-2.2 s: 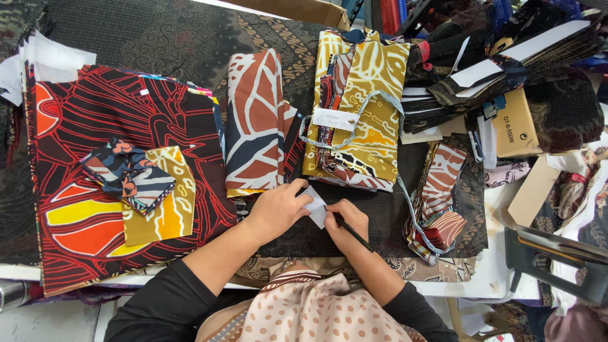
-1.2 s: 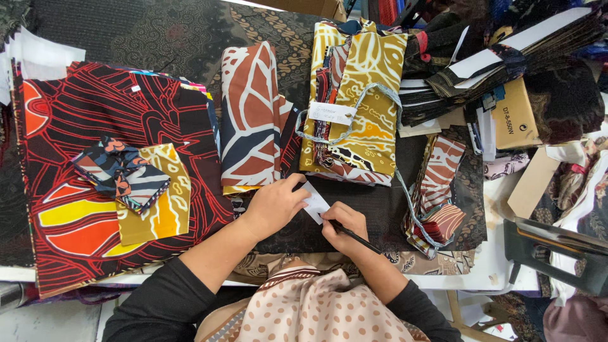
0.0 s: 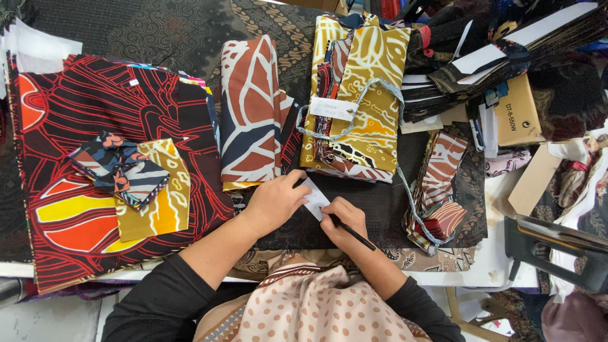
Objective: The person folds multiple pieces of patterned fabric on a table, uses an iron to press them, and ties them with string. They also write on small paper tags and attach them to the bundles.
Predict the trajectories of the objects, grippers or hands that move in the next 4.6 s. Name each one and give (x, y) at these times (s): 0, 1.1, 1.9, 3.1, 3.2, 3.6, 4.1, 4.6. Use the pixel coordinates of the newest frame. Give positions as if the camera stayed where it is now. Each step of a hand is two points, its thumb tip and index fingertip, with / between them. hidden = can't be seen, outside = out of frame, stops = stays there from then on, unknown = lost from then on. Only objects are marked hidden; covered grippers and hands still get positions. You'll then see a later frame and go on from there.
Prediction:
black pen: (352, 233) (375, 227) (369, 229) (369, 219) (370, 219) (369, 221) (368, 227) (360, 226)
left hand: (306, 204)/(306, 194) (305, 207)/(313, 204) stops
right hand: (326, 216)/(326, 211) (343, 213)/(340, 207) (347, 214)/(339, 210) (339, 216)/(338, 214) (339, 217)/(337, 214) (338, 218)/(336, 216) (335, 218)/(335, 218) (331, 220)/(331, 218)

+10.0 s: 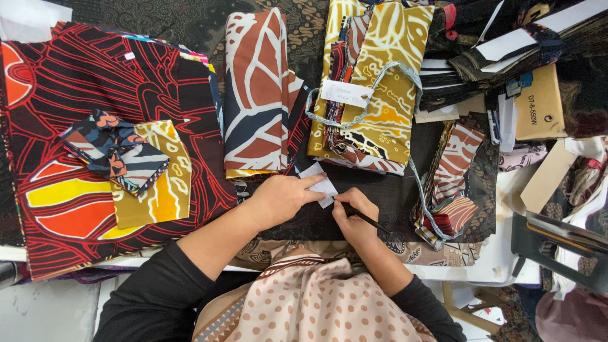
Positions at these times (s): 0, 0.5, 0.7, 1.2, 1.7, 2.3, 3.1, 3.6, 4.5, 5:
black pen: (364, 217) (366, 216) (379, 205) (398, 272) (414, 293) (406, 310) hidden hidden hidden hidden
pink fabric strip: hidden hidden hidden hidden hidden hidden hidden hidden (457, 280) (461, 293)
left hand: (302, 199)/(321, 196) (301, 199)/(321, 196) (307, 198)/(326, 183) (306, 284)/(326, 199) (340, 328)/(372, 236) outside/(389, 279) (361, 247)/(363, 196) (315, 226)/(325, 191) unknown
right hand: (337, 201)/(338, 199) (340, 200)/(341, 200) (347, 193)/(352, 191) (380, 259)/(383, 253) (374, 275)/(385, 271) (355, 300)/(366, 289) (482, 208)/(470, 207) (482, 212)/(507, 198) (478, 270)/(479, 266) (509, 282)/(501, 281)

